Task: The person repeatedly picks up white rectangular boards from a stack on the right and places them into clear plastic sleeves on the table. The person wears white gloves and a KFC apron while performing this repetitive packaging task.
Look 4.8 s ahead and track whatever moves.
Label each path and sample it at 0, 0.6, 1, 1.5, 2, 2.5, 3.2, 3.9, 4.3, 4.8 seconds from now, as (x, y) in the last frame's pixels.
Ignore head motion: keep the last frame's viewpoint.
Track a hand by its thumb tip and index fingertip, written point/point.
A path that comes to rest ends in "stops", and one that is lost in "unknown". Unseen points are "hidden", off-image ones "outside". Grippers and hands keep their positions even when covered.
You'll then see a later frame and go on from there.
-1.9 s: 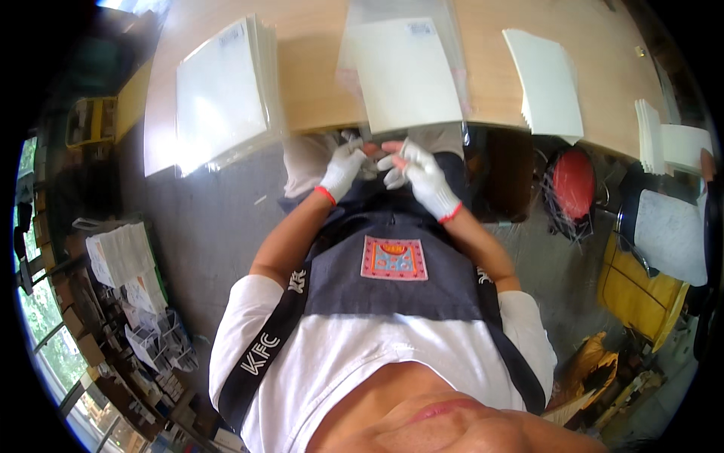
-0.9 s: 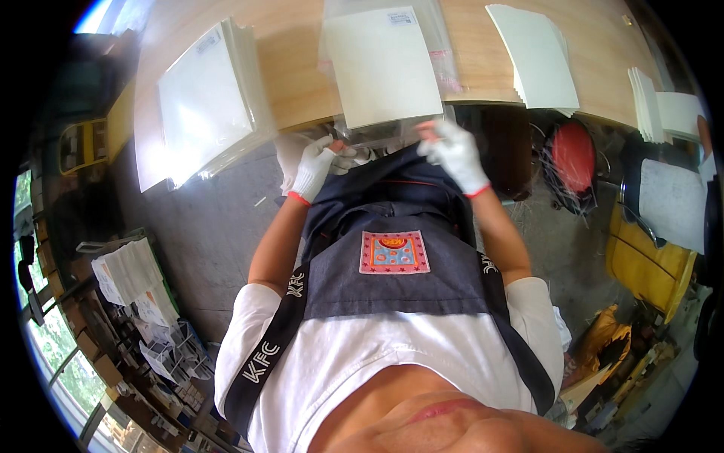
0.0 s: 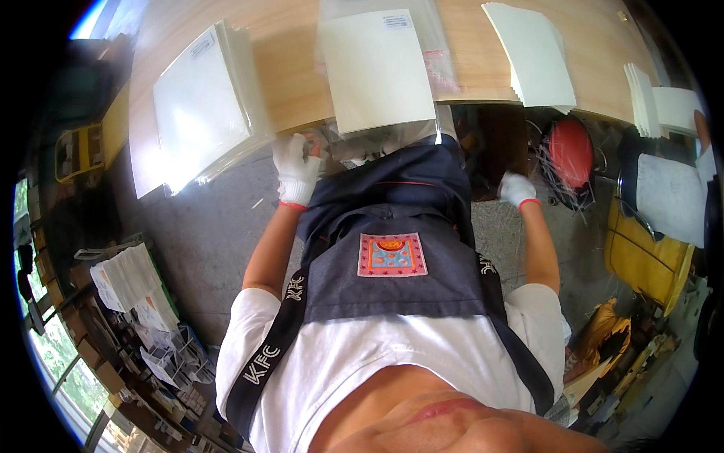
white rectangular board: (378, 70) (368, 77) (370, 78) (188, 109) stops
clear plastic sleeve: (378, 74) (368, 79) (370, 78) (188, 109) stops
white rectangular board: (533, 54) (533, 54) (533, 54) (533, 54) (533, 54) (535, 50) (433, 110) (428, 86) (431, 88) (414, 98)
clear plastic sleeve: hidden hidden hidden (381, 30) (381, 30) (381, 30) (378, 18) (365, 18) (370, 26) (372, 37)
left hand: (320, 150)/(316, 142) (331, 138)/(331, 135) (334, 127)/(332, 123) (170, 183)/(166, 167) (283, 173)/(278, 161) (356, 74)/(356, 58) (339, 60)/(344, 45) (330, 56)/(337, 49) (333, 76)/(349, 63) (370, 95)/(373, 88)
right hand: (506, 170)/(508, 169) (420, 120)/(431, 121) (438, 109)/(432, 117) (257, 116)/(270, 123) (515, 107)/(505, 107) (561, 88)/(551, 89) (483, 134)/(468, 116) (479, 120)/(467, 105) (474, 127)/(466, 111) (454, 146)/(444, 135)

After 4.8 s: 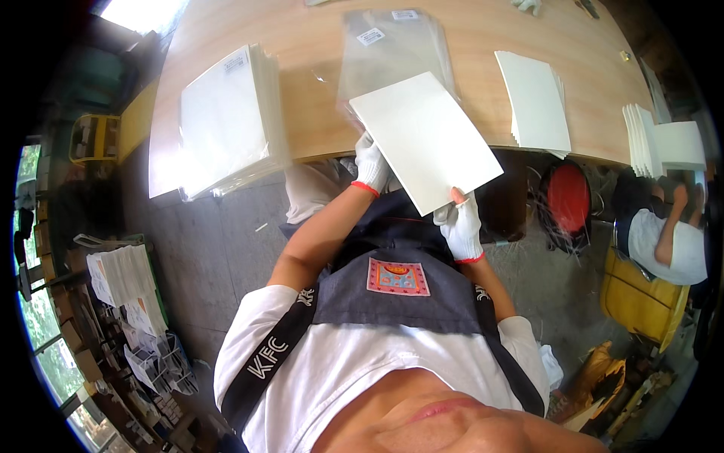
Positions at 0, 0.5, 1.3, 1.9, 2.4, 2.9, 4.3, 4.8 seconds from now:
white rectangular board: (425, 140) (408, 103) (401, 109) (401, 112) (394, 121) (396, 118) (221, 119) (221, 119)
clear plastic sleeve: (393, 79) (409, 105) (402, 112) (400, 114) (394, 121) (396, 118) (221, 119) (221, 119)
left hand: (385, 134)/(388, 128) (384, 174)/(390, 173) (360, 176)/(365, 181) (362, 178)/(365, 171) (338, 156)/(346, 162) (352, 153)/(356, 159) (331, 184)/(338, 174) (375, 122)/(379, 106)
right hand: (457, 188)/(449, 178) (422, 171)/(411, 164) (485, 164)/(479, 163) (440, 167)/(443, 163) (445, 158)/(444, 172) (494, 217)/(502, 208) (538, 152)/(529, 153) (561, 129)/(555, 125)

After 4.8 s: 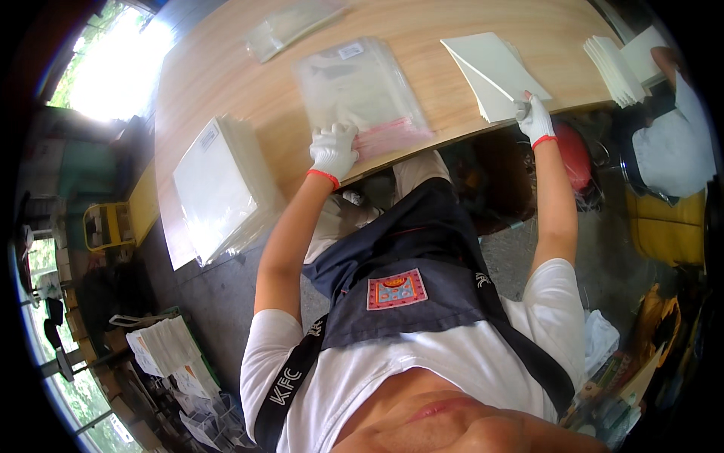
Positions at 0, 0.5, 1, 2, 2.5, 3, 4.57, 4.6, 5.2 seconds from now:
white rectangular board: (497, 69) (412, 168) (411, 146) (366, 123) (363, 124) (364, 131) (209, 189) stops
clear plastic sleeve: (359, 99) (350, 91) (351, 95) (367, 125) (363, 127) (364, 135) (209, 189) stops
left hand: (353, 152)/(351, 136) (333, 141)/(337, 126) (335, 137)/(343, 127) (370, 195)/(376, 195) (355, 201)/(362, 203) (341, 209)/(339, 206) (200, 254)/(192, 238) (203, 255)/(195, 238) (345, 189)/(346, 178)
right hand: (529, 92)/(522, 91) (474, 170)/(455, 159) (451, 176)/(444, 171) (402, 179)/(390, 177) (365, 201)/(365, 194) (505, 207)/(509, 207) (258, 183)/(269, 192) (256, 185)/(269, 193) (515, 116)/(505, 123)

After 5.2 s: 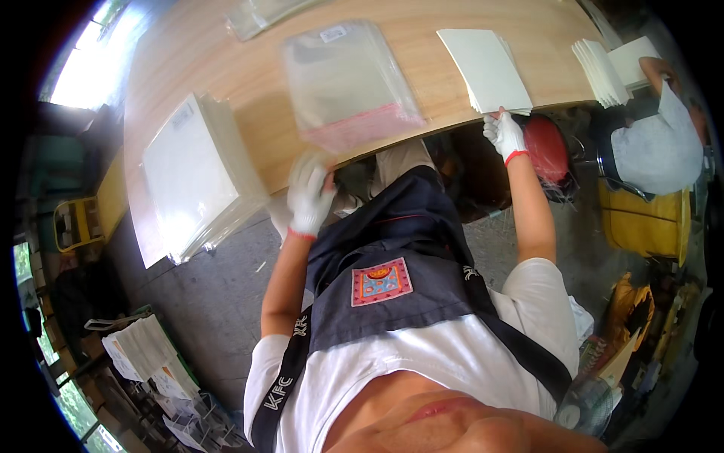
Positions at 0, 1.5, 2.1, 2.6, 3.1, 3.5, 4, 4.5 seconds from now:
white rectangular board: (486, 70) (388, 137) (345, 107) (342, 105) (339, 118) (337, 119) (338, 132) (182, 177)
clear plastic sleeve: (348, 86) (335, 92) (346, 109) (343, 108) (341, 122) (337, 121) (338, 132) (182, 177)
left hand: (330, 176)/(331, 163) (327, 147)/(307, 134) (348, 182)/(354, 182) (328, 188)/(336, 186) (312, 199)/(312, 195) (330, 191)/(330, 184) (317, 187)/(313, 180) (169, 256)/(161, 238)
right hand: (500, 108)/(489, 114) (436, 167)/(425, 159) (386, 167)/(375, 164) (339, 188)/(340, 179) (474, 190)/(476, 190) (398, 155)/(402, 151) (404, 147)/(404, 151) (236, 178)/(247, 184)

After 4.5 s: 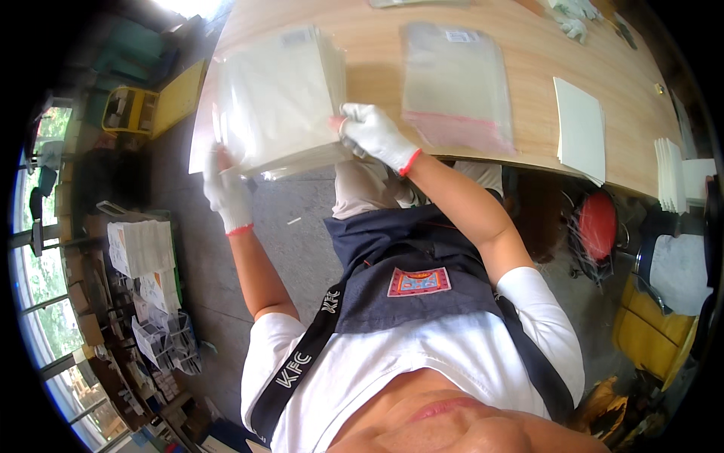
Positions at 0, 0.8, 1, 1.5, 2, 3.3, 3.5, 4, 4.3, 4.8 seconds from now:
white rectangular board: (580, 128) (580, 128) (589, 128) (495, 176) (491, 152) (460, 110) (460, 111) (458, 120) (451, 119) (441, 130)
clear plastic sleeve: (456, 88) (456, 88) (456, 88) (455, 76) (456, 89) (459, 113) (459, 114) (457, 123) (450, 121) (441, 130)
left hand: (230, 167)/(229, 147) (428, 126)/(434, 112) (426, 119)/(433, 110) (420, 109)/(430, 101) (423, 128)/(438, 113) (419, 175)/(423, 180) (420, 176)/(425, 179) (402, 181)/(404, 179) (417, 178)/(426, 172) (392, 167)/(393, 164)
right hand: (335, 124)/(341, 134) (578, 160)/(565, 162) (601, 160)/(594, 155) (534, 201)/(522, 185) (505, 198)/(501, 187) (434, 182)/(438, 175) (433, 183)/(436, 176) (535, 234)/(540, 234) (498, 174)/(500, 164) (496, 164)/(491, 173)

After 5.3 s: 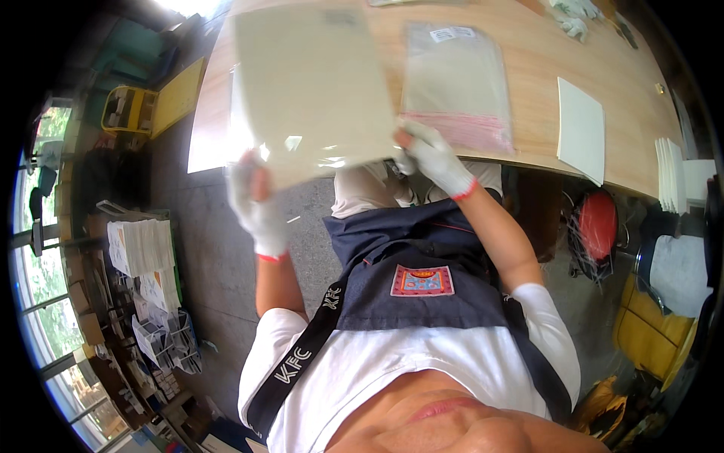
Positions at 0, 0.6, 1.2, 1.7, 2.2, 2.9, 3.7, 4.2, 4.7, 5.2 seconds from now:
white rectangular board: (316, 93) (279, 100) stops
clear plastic sleeve: (316, 93) (279, 100) stops
white rectangular board: (581, 129) (581, 129) (582, 129) (494, 174) (484, 145) (445, 136) (423, 101) (418, 100) (415, 111) (409, 118)
clear plastic sleeve: (457, 88) (457, 88) (457, 88) (453, 76) (448, 84) (421, 103) (422, 103) (418, 103) (415, 114) (409, 120)
left hand: (261, 167)/(256, 147) (312, 197)/(308, 184) (428, 120)/(432, 102) (418, 116)/(428, 105) (418, 123)/(427, 113) (413, 166)/(421, 162) (417, 175)/(421, 176) (399, 172)/(406, 178) (374, 185)/(375, 180) (384, 186)/(386, 179)
right hand: (400, 137)/(392, 137) (543, 148)/(538, 145) (594, 157)/(588, 153) (547, 192)/(531, 181) (504, 188)/(501, 180) (465, 182)/(462, 177) (463, 156)/(451, 150) (411, 178)/(414, 174) (538, 219)/(540, 218) (467, 168)/(468, 161)

